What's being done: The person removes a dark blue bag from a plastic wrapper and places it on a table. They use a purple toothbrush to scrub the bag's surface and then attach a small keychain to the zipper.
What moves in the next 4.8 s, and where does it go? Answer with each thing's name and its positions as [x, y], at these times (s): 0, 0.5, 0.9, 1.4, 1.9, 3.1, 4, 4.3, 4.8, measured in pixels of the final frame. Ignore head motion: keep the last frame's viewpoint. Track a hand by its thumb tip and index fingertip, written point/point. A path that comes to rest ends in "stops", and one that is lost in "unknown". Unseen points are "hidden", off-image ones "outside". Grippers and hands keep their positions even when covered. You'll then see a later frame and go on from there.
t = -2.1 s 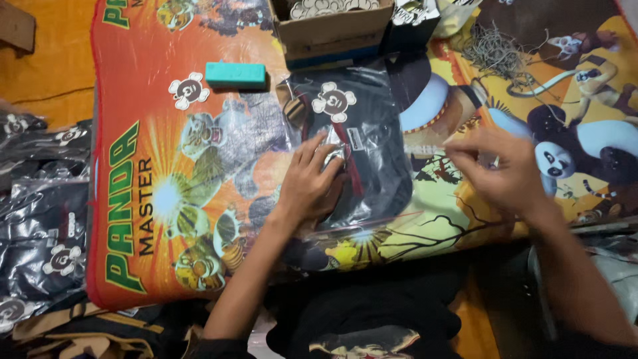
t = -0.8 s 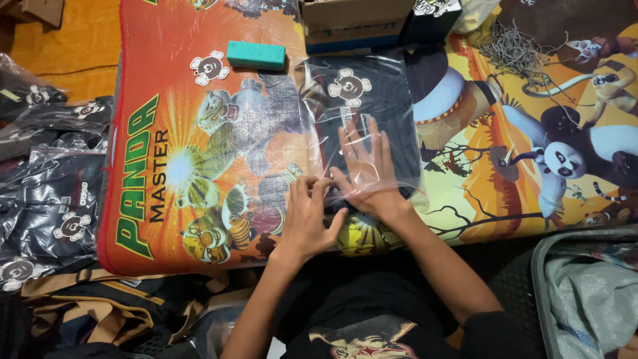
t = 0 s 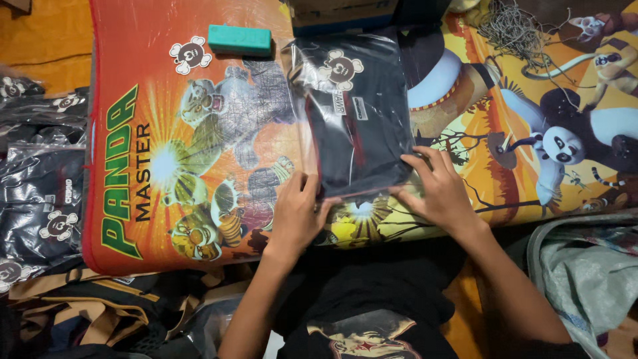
dark bag in clear plastic wrapper: [356, 118] [355, 115] [362, 115] stops
left hand: [335, 202]/[317, 191] [319, 200]/[315, 191] [327, 196]/[321, 192] [332, 186]/[323, 190] [349, 191]/[334, 181] [339, 192]/[329, 199] stops
right hand: [393, 189]/[404, 156] [426, 180]/[419, 163] [441, 192]/[438, 184] [436, 189]/[438, 179] [436, 183]/[434, 181] [428, 185]/[427, 183] [419, 187]/[419, 186] [411, 187]/[417, 186] [406, 189]/[411, 188]

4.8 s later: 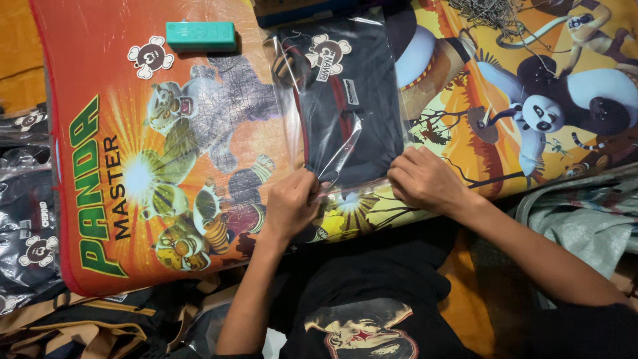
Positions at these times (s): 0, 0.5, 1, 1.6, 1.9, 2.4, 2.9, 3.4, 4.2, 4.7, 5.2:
left hand: [322, 188]/[311, 194] [323, 187]/[312, 194] [334, 192]/[316, 190] [340, 184]/[318, 190] [341, 185]/[318, 191] [341, 184]/[319, 191] [341, 185]/[318, 191] [340, 186]/[318, 191] [328, 186]/[309, 181] [330, 187]/[313, 190] [333, 186]/[313, 186]
right hand: [389, 176]/[395, 174] [386, 181]/[392, 177] [383, 178]/[391, 176] [379, 181]/[385, 175] [381, 181]/[383, 176] [373, 181]/[383, 179] [366, 182]/[377, 179] [364, 183]/[372, 179] [360, 187]/[364, 178] [357, 184]/[366, 181] [352, 187]/[361, 183]

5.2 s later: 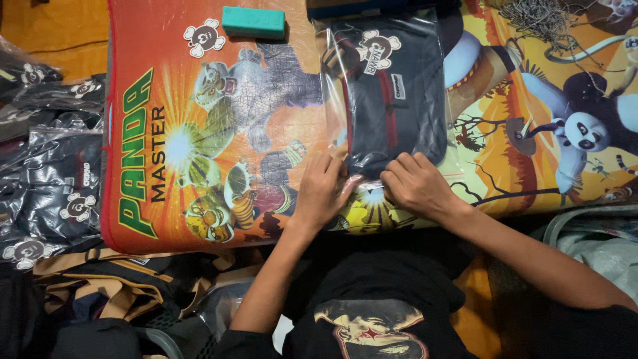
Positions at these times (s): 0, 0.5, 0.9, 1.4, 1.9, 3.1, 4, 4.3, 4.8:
dark bag in clear plastic wrapper: [388, 98] [393, 98] [397, 96] [398, 96] [400, 98] [400, 99] [391, 103] [375, 117] [341, 139]
small white NAWRI label: [373, 60] [373, 60] [373, 60] [373, 60] [373, 60] [373, 60] [373, 60] [365, 77] [352, 96]
left hand: [363, 175]/[344, 172] [368, 178]/[353, 154] [375, 176]/[370, 158] [375, 175]/[369, 157] [374, 179]/[379, 170] [363, 199]/[379, 169] [346, 210]/[371, 173] [323, 222]/[341, 185] [363, 193]/[361, 152]
right hand: [381, 179]/[390, 176] [384, 177]/[392, 176] [390, 179]/[401, 177] [384, 181]/[398, 181] [380, 183]/[396, 182] [373, 183]/[380, 177] [356, 192]/[364, 186] [336, 212]/[349, 200] [378, 86]/[396, 55]

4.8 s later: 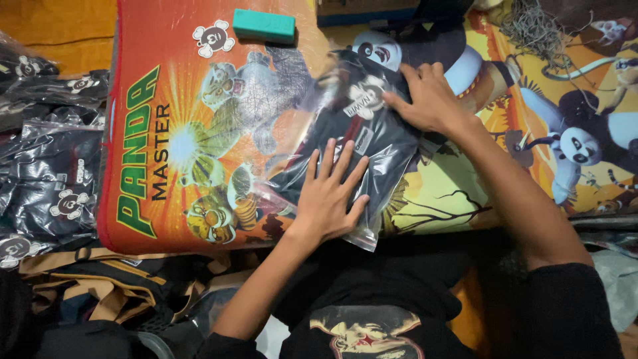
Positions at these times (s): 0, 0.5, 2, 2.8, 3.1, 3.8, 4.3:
dark bag in clear plastic wrapper: [347, 145] [397, 144] [372, 156] [374, 156] [380, 154] [377, 155] [379, 160]
small white NAWRI label: [359, 103] [415, 104] hidden hidden hidden hidden hidden
left hand: [368, 197]/[367, 157] [387, 197]/[406, 160] [351, 191]/[359, 185] [365, 152]/[368, 116] [361, 152]/[367, 114] [302, 124]/[306, 113] [313, 122]/[306, 123]
right hand: [384, 94]/[402, 66] [452, 119]/[466, 98] [366, 191]/[366, 130] [371, 179]/[374, 132] [357, 165]/[377, 111] [354, 167]/[348, 126] [354, 169]/[347, 128]

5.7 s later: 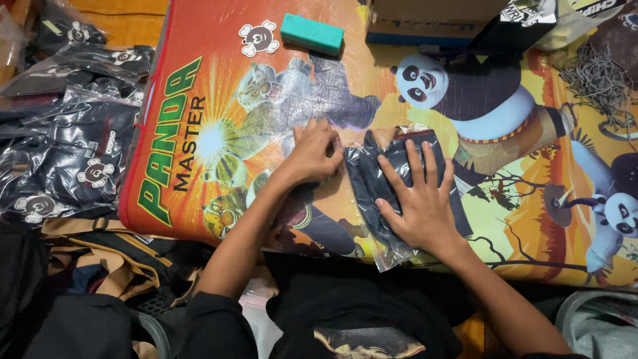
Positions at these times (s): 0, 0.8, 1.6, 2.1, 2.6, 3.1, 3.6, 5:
dark bag in clear plastic wrapper: [405, 192] [404, 193] [401, 196] [398, 191] [416, 210] [301, 202] outside hidden
small white NAWRI label: hidden hidden hidden hidden [443, 187] [358, 173] hidden hidden
left hand: [343, 155]/[334, 152] [344, 164]/[334, 162] [346, 167]/[335, 164] [367, 187]/[356, 140] [352, 198]/[348, 183] [184, 262]/[176, 238] [206, 283]/[208, 263] [387, 195]/[378, 187]
right hand: [377, 200]/[378, 157] [376, 200]/[379, 158] [375, 197]/[381, 155] [446, 163]/[449, 137] [492, 222]/[513, 200] [406, 198]/[419, 177] [259, 221]/[260, 196] [422, 144]/[426, 147]

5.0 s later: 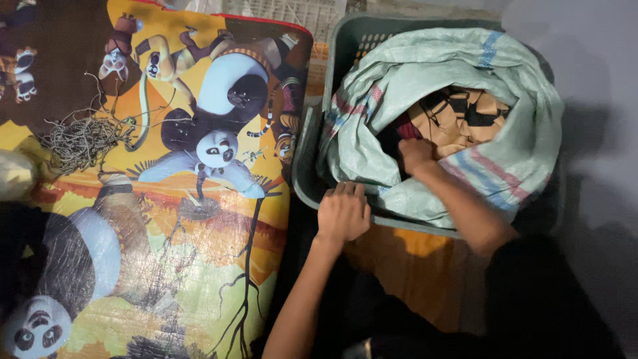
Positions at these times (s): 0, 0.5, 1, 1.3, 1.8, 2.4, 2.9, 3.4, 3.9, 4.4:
navy bag with red zipper and tan strap: [401, 135] [422, 139] [507, 187] [456, 224] [408, 222] [413, 218] [422, 225] [428, 229] [412, 219] [412, 224]
left hand: [366, 205]/[359, 197] [359, 200]/[355, 191] [369, 201]/[396, 203] [322, 164]/[373, 174] [349, 221]/[348, 191] [442, 246]/[463, 204] [480, 265]/[510, 237] [477, 280]/[491, 255] [417, 257]/[436, 243] [410, 272]/[414, 252]
right hand: [403, 155]/[407, 158] [439, 122]/[450, 116] [483, 265]/[503, 288] [437, 286]/[432, 286] [418, 273]/[425, 259] [512, 225]/[533, 222] [550, 290]/[562, 237] outside [481, 274]/[480, 235] [554, 255]/[559, 239]

